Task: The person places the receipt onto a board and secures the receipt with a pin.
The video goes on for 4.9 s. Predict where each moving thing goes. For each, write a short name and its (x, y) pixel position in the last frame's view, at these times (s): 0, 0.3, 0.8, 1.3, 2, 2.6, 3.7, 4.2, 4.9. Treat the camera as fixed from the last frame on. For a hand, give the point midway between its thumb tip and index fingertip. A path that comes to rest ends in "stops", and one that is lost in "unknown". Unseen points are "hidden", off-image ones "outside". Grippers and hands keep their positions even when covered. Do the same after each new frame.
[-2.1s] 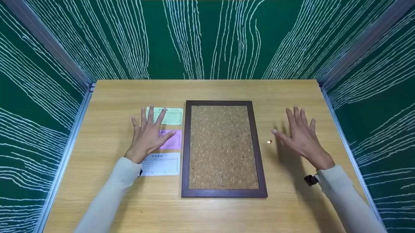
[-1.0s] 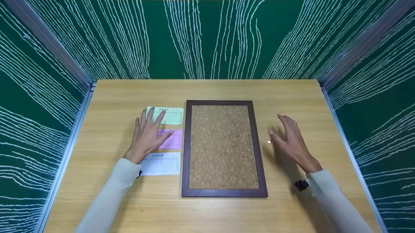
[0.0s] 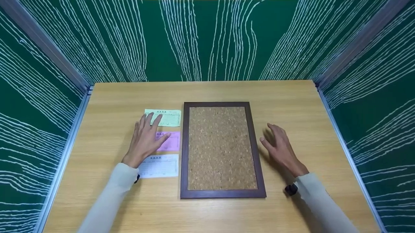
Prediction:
left hand: (174, 124) (173, 125) (172, 125) (169, 125) (169, 126) (168, 128) (158, 121) (157, 120) (157, 117)
right hand: (273, 130) (271, 131) (268, 133) (265, 133) (264, 135) stops

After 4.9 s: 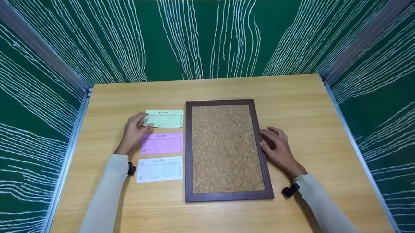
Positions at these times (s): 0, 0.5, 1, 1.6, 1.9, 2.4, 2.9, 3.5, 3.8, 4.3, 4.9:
left hand: (159, 118) (158, 116) (157, 113) (154, 110) (154, 111) (154, 113) (152, 111) stops

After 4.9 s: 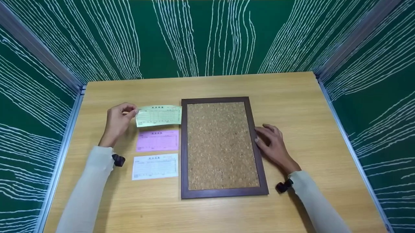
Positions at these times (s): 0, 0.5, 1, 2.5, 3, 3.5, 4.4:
green paper receipt: (159, 116) (161, 116) (163, 116) (176, 117) (180, 117) (186, 116) (199, 115)
left hand: (146, 108) (148, 108) (150, 108) (163, 108) (167, 107) (173, 106) (184, 104)
right hand: (263, 132) (264, 132) (264, 132) (255, 125) (248, 124) (241, 124) (231, 123)

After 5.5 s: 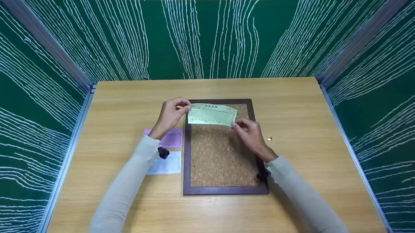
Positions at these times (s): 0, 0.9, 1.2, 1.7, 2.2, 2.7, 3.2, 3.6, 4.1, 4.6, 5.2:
green paper receipt: (212, 115) (219, 115) (219, 115) (220, 116) stops
left hand: (200, 105) (206, 107) (207, 107) (209, 109) (211, 110) stops
right hand: (241, 123) (246, 123) stops

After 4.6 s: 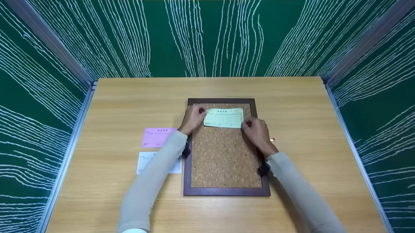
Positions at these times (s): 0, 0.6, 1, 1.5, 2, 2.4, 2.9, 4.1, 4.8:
right hand: (251, 122) (251, 124) (252, 124) (252, 123) (255, 123) (259, 124) (264, 125) (278, 127) (285, 128)

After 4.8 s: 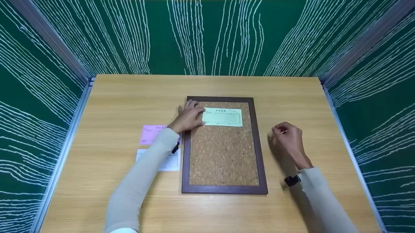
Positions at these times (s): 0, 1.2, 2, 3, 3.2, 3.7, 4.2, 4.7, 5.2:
right hand: (283, 127) (285, 128) (283, 132) (280, 134) (279, 134) (279, 137) (280, 138) (281, 137) (282, 132)

